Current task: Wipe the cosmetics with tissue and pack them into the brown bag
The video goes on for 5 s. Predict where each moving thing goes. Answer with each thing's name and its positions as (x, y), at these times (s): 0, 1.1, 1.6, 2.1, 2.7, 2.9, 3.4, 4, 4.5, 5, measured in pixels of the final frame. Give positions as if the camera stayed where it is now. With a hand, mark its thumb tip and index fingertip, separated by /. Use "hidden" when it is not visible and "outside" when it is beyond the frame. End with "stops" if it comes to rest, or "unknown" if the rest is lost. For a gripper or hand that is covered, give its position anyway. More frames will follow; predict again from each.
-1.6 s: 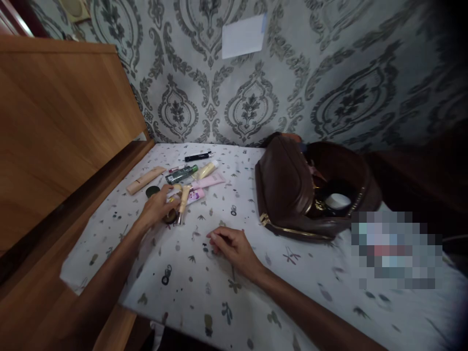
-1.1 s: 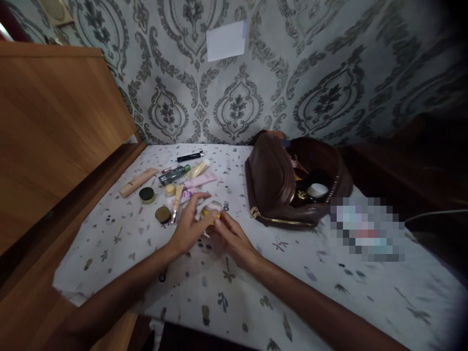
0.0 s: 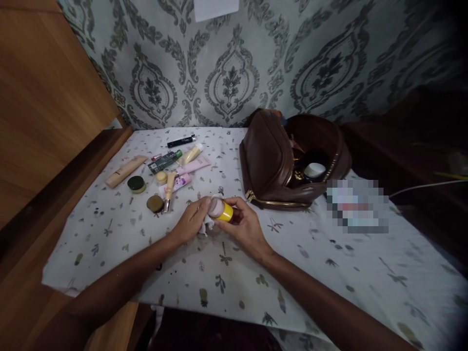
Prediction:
small jar with yellow lid: (221, 210) (214, 216) (219, 211) (216, 208) (219, 211) (217, 211) (217, 215) (216, 205) (217, 218) (218, 213)
white tissue: (206, 226) (202, 228) (211, 211) (206, 227) (209, 217) (208, 214) (205, 229) (205, 227) (204, 228) (208, 215)
left hand: (212, 197)/(219, 210) (213, 198)/(202, 211) (226, 222)/(223, 195) (215, 203)/(219, 194) (226, 223)/(223, 198) (224, 221)/(221, 196) (214, 206)/(224, 201) (219, 212)/(220, 195) (213, 204)/(218, 210) (224, 222)/(225, 201)
right hand: (212, 221)/(222, 205) (209, 224)/(215, 209) (225, 206)/(221, 202) (216, 211)/(210, 205) (218, 211)/(226, 215) (225, 207)/(225, 217) (219, 209)/(219, 205) (222, 207)/(215, 206) (217, 213)/(220, 209) (224, 204)/(215, 214)

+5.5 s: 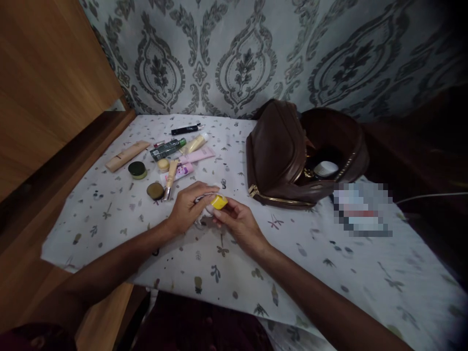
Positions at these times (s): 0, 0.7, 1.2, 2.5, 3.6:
small jar with yellow lid: (218, 203) (217, 198) (216, 194) (467, 143) (303, 163)
white tissue: (204, 214) (222, 200) (204, 202) hidden hidden
left hand: (214, 194)/(221, 191) (223, 210)/(232, 205) (224, 208)/(218, 175) (282, 156)/(308, 157) (286, 156)/(312, 154)
right hand: (211, 210)/(211, 201) (212, 217)/(217, 199) (220, 207)/(219, 188) outside/(448, 138) (297, 172)/(303, 169)

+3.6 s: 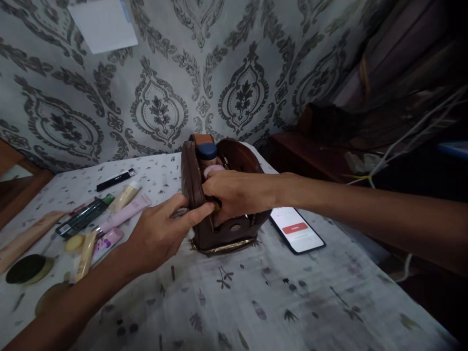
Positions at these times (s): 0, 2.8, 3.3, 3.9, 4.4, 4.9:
small jar with yellow lid: (216, 207) hidden hidden (217, 222) hidden hidden
left hand: (185, 217)/(210, 206) (185, 224)/(208, 209) (182, 224)/(207, 207) (148, 245)/(163, 227) (125, 283)/(145, 267) (117, 339)/(128, 311)

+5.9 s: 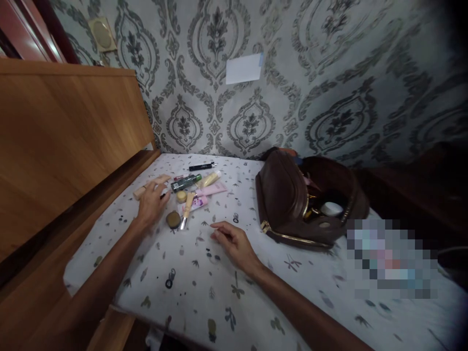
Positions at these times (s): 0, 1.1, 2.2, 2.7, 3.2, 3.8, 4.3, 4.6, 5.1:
white tissue: hidden (238, 221) hidden (231, 223) (228, 227) (225, 224) (222, 225) (224, 221) (224, 226)
round jar with dark green lid: hidden (234, 231) (244, 240) (239, 225) (237, 223) (236, 226) (233, 224) (234, 222) (236, 225)
left hand: (171, 190)/(170, 189) (231, 220)/(244, 212) (235, 233)/(244, 222) (236, 226)/(241, 214) (240, 243)/(234, 209) (231, 223)/(238, 209) (239, 235)/(237, 211) (236, 226)/(238, 211) (239, 235)/(240, 214)
right hand: (214, 230)/(209, 226) (240, 227)/(238, 218) (231, 240)/(234, 228) (231, 236)/(240, 217) (236, 229)/(239, 215) (242, 224)/(235, 214) (241, 222)/(238, 224) (242, 224)/(238, 217) (243, 222)/(237, 228)

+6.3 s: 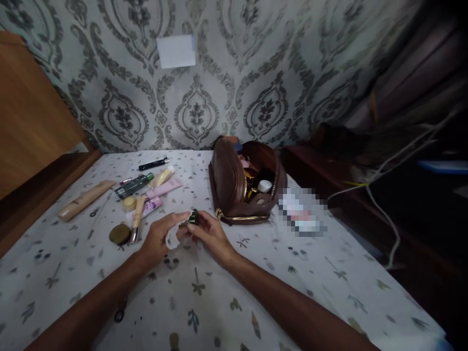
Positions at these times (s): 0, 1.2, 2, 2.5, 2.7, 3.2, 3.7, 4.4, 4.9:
white tissue: (173, 237) (171, 226) (172, 233) (172, 236) (175, 237) (181, 223) (240, 195) (236, 199) (236, 199)
round jar with dark green lid: (192, 219) (190, 228) (194, 223) (197, 222) (196, 222) (247, 204) (299, 161) (264, 147) (246, 153)
left hand: (186, 230)/(191, 216) (181, 220)/(187, 216) unknown
right hand: (187, 225)/(189, 221) (182, 239)/(190, 214) (186, 235)/(192, 216) (189, 236)/(195, 214) (190, 234)/(196, 214) (236, 216)/(244, 193) (293, 166)/(291, 157) (255, 155)/(259, 147) (242, 160)/(248, 154)

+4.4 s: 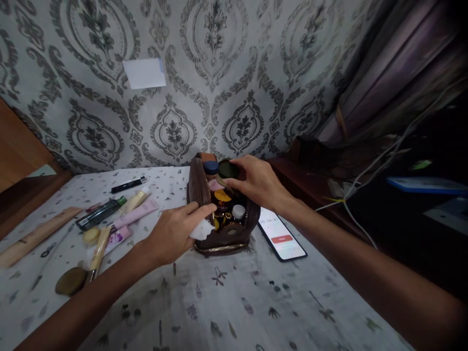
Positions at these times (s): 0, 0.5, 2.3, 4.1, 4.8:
white tissue: (202, 230) (203, 230) (155, 264) hidden (100, 274)
round jar with dark green lid: (227, 173) (216, 175) (213, 178) stops
dark clear bottle with green cap: (102, 213) (102, 213) (102, 213) hidden (126, 256)
left hand: (183, 232)/(214, 206) (180, 232)/(213, 206) (148, 269)/(169, 245) unknown

